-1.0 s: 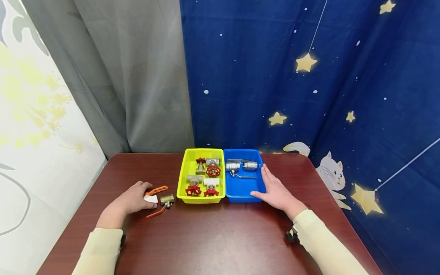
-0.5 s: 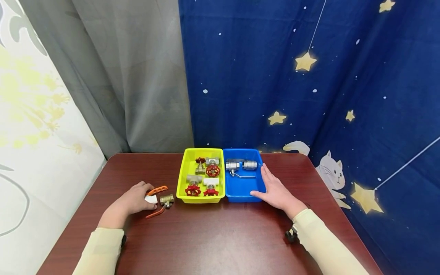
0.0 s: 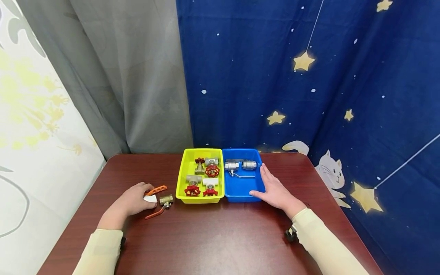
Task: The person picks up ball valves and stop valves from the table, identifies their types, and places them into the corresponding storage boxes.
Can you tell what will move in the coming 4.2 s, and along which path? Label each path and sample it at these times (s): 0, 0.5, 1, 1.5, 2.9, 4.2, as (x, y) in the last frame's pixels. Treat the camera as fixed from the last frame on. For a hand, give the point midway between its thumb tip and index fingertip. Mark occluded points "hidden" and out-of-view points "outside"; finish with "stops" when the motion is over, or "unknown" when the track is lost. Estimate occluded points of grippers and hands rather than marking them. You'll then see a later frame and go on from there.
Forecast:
white ball valve with orange lever: (151, 196) (151, 191) (155, 185) (164, 181) (215, 175) (242, 176)
left hand: (150, 199) (151, 194) (156, 186) (165, 182) (216, 176) (243, 175)

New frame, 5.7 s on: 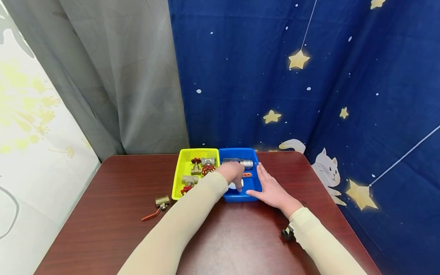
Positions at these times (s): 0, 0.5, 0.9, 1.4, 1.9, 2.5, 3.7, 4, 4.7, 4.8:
left hand: (238, 183) (237, 187) (237, 187) (236, 187) (237, 187) (240, 176) (183, 175) (170, 180) (166, 195) (166, 195)

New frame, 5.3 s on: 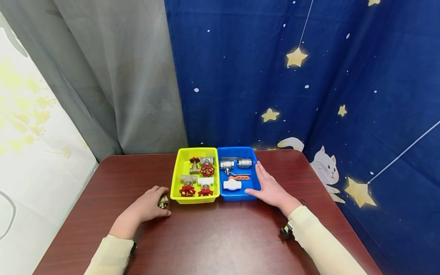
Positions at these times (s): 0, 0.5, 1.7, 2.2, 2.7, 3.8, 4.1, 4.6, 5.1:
brass ball valve with red lever: (163, 202) (162, 202) (160, 201) (159, 196) (165, 189) (207, 177) (219, 175) (234, 176) (245, 177)
left hand: (166, 203) (162, 206) (160, 204) (160, 198) (167, 191) (209, 179) (220, 178) (236, 179) (245, 178)

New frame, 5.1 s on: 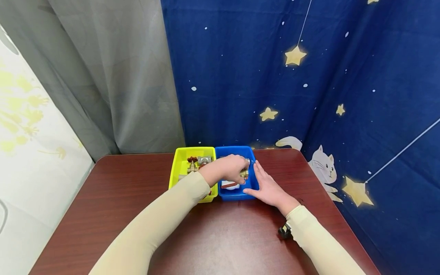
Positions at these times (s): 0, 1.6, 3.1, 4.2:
brass ball valve with red lever: (243, 176) (248, 183) stops

